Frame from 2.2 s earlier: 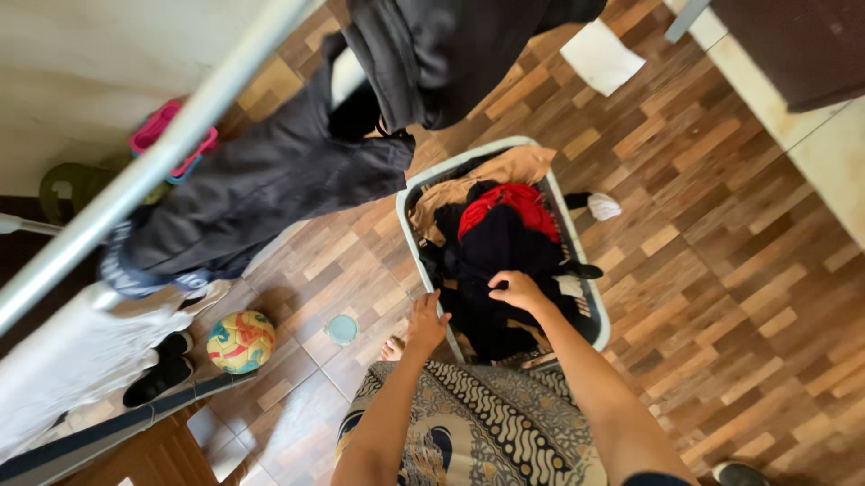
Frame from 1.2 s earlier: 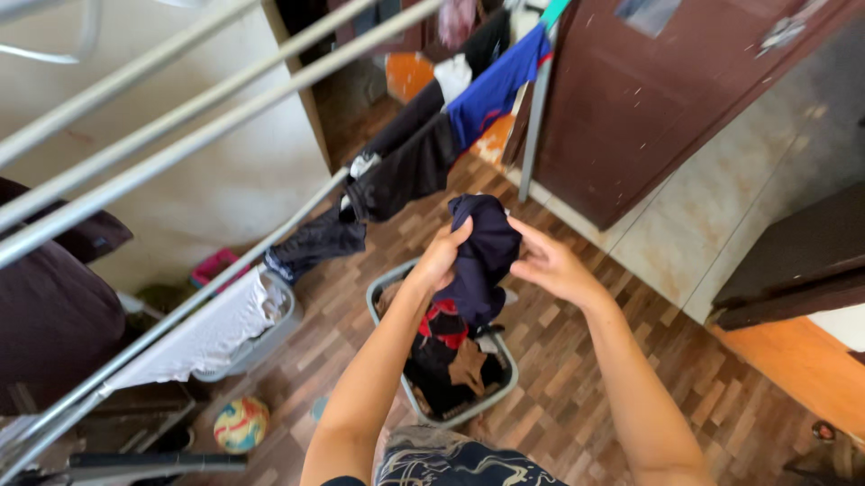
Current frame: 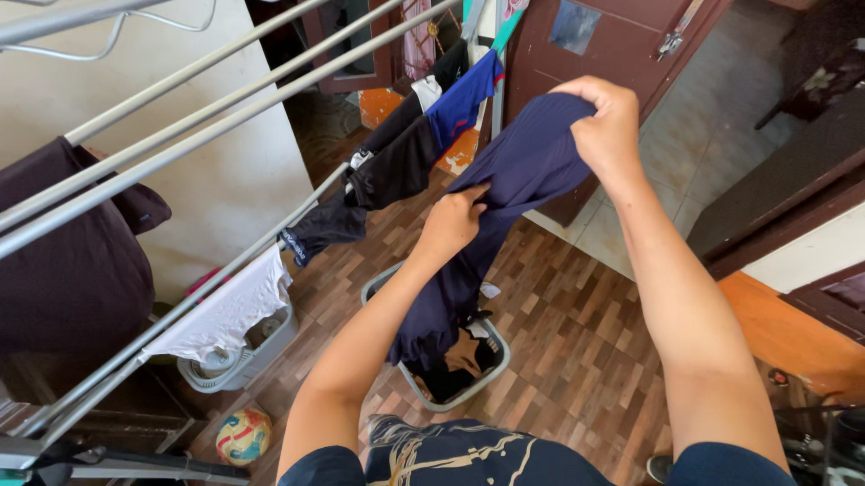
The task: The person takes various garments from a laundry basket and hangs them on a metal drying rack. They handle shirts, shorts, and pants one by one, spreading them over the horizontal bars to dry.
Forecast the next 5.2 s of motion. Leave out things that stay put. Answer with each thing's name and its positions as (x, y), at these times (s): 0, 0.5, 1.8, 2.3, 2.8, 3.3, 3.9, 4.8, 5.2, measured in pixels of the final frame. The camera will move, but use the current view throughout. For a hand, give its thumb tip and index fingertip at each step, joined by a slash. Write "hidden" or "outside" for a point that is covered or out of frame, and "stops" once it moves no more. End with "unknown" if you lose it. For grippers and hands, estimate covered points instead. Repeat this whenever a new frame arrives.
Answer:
navy blue shirt: (497, 203) (537, 225) (517, 280) (512, 225) (508, 225) (541, 221) (533, 260) (440, 252) (448, 223)
left hand: (483, 209)/(486, 186) (519, 204)/(508, 162) (594, 177)/(586, 191) (527, 141)/(529, 150) (463, 216)/(456, 207) (486, 218)/(488, 189) (480, 256)/(468, 249) (296, 283)/(291, 268) (207, 312)/(210, 298)
right hand: (571, 117)/(552, 99) (642, 112)/(633, 93) (583, 205)/(579, 193) (625, 169)/(628, 154) (610, 123)/(599, 118) (664, 87)/(656, 76) (617, 109)/(600, 97) (537, 86)/(532, 92) (553, 58)/(548, 63)

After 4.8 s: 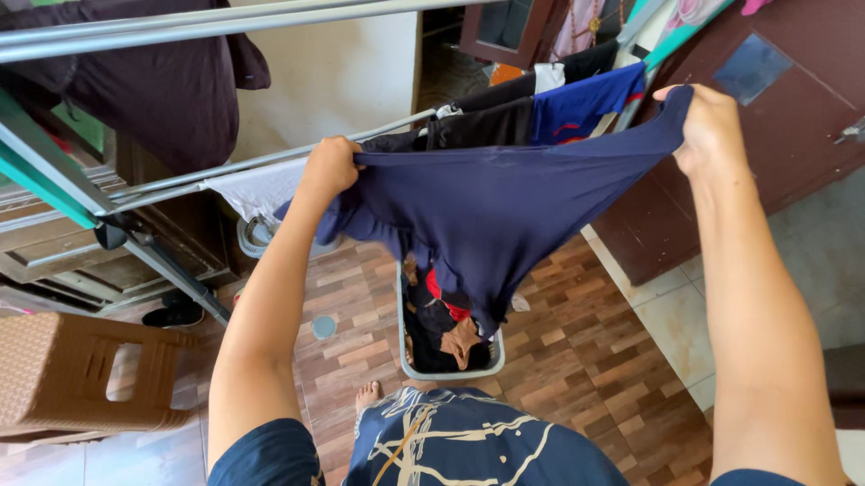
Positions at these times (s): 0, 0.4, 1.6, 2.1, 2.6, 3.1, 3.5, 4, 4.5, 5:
navy blue shirt: (489, 209) (510, 187) (464, 248) (405, 179) (340, 62) (314, 30) (289, 3) outside outside outside
left hand: (359, 167)/(361, 153) (284, 149)/(292, 140) (400, 124)/(441, 119) (414, 85)/(414, 69) (242, 1)/outside outside outside outside outside outside
right hand: (669, 93)/(660, 96) (703, 70)/(695, 72) (568, 118)/(548, 130) (408, 198)/(407, 168) (470, 99)/(463, 95) outside outside outside outside outside

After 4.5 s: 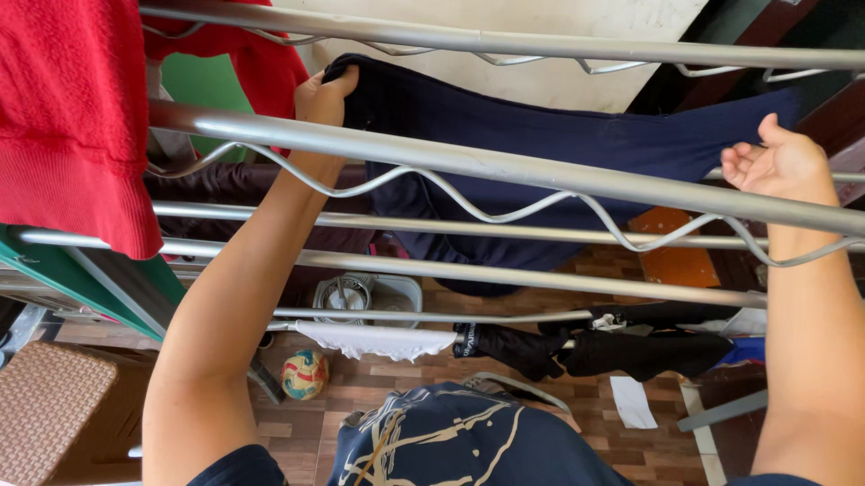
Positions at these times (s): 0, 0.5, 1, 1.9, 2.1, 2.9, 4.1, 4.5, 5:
navy blue shirt: (527, 149) (538, 213) (547, 226) (543, 218) (539, 219) (566, 274) stops
red shirt with gray panels: (520, 445) (520, 445) (520, 445) (520, 445) (520, 445) (520, 445) (520, 445) (520, 445) (536, 463)
left hand: (355, 66)/(364, 69) (423, 123)/(417, 114) (437, 168)/(432, 166) (434, 167)/(430, 172) (414, 165)/(411, 168) (473, 289)/(488, 240) outside outside (518, 477)/(521, 477)
right hand: (774, 117)/(743, 134) (689, 156)/(690, 143) (707, 184)/(715, 185) (700, 163)/(708, 168) (701, 168)/(708, 173) (743, 355)/(749, 328) outside outside/(540, 485) outside

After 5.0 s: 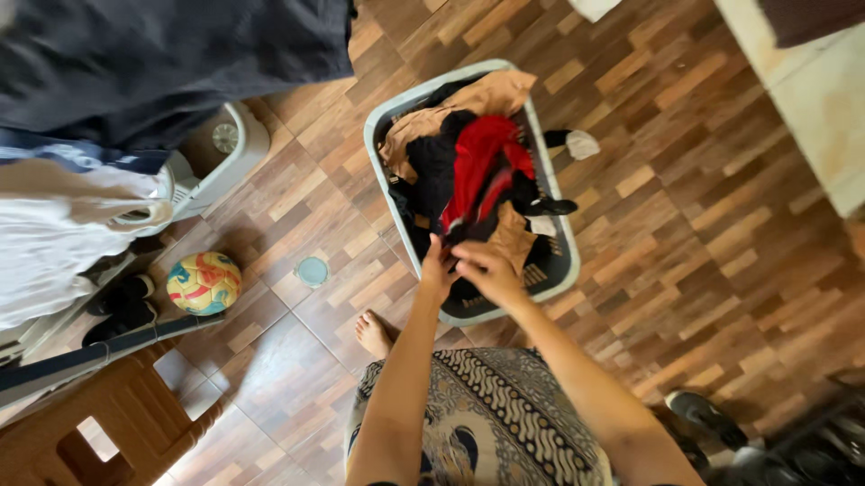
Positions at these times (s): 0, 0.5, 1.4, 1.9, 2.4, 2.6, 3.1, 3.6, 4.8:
red shirt with gray panels: (484, 175) (451, 248) (390, 268) (271, 195) (105, 171) (12, 147) outside outside outside
left hand: (439, 237)/(448, 229) (465, 362)/(473, 356) outside outside outside outside unknown
right hand: (460, 266)/(457, 253) (478, 323)/(493, 282) unknown

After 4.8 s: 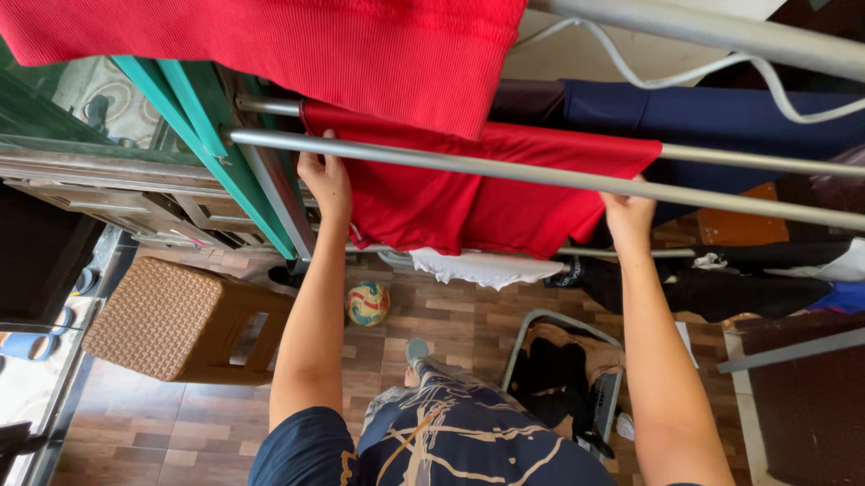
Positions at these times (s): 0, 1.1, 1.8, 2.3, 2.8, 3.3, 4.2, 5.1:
black printed shirt: (554, 382) (554, 382) (554, 382) (554, 382) (554, 382) (554, 398) (652, 416) (857, 358)
left hand: (331, 132)/(333, 145) (494, 254)/(485, 248) (670, 397)/(665, 399) (628, 408)/(617, 412) (601, 415)/(591, 417) (587, 408)/(579, 408) (753, 419)/(740, 421) outside
right hand: (600, 179)/(606, 180) (669, 316)/(673, 292) outside (699, 481)/(694, 468) (605, 434)/(610, 425) (603, 417)/(605, 416) (748, 482)/(765, 462) (748, 437)/(762, 429)

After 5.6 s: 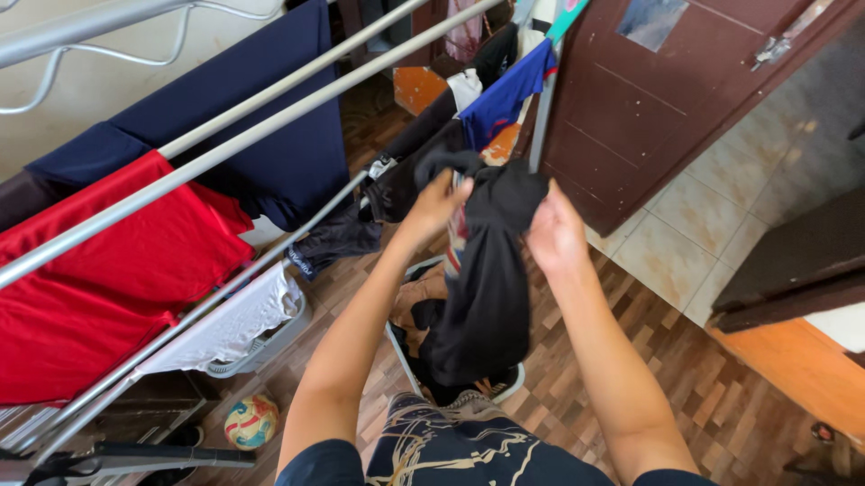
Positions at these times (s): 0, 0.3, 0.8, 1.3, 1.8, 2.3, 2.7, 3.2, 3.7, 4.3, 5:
black printed shirt: (487, 270) (519, 264) (542, 233) (520, 256) (514, 282) (519, 277) (505, 267) (541, 273) (497, 265) (549, 293) (484, 277)
left hand: (473, 179)/(463, 180) (497, 277)/(489, 236) (535, 242)/(528, 237) (529, 176)/(545, 187) (545, 230)/(539, 237) (539, 208)/(541, 217) (491, 175)/(492, 169) (514, 236)/(521, 223) (477, 198)/(490, 176) (524, 271)/(518, 259) (518, 213)/(511, 200)
right hand: (552, 189)/(528, 181) (576, 173)/(556, 171) (631, 162)/(607, 166) (550, 236)/(554, 193) (569, 209)/(560, 210) (556, 247)/(555, 222) (556, 253)/(540, 250) (564, 243)/(562, 211) (550, 255)/(541, 269) (573, 245)/(568, 259) (534, 240)/(517, 246)

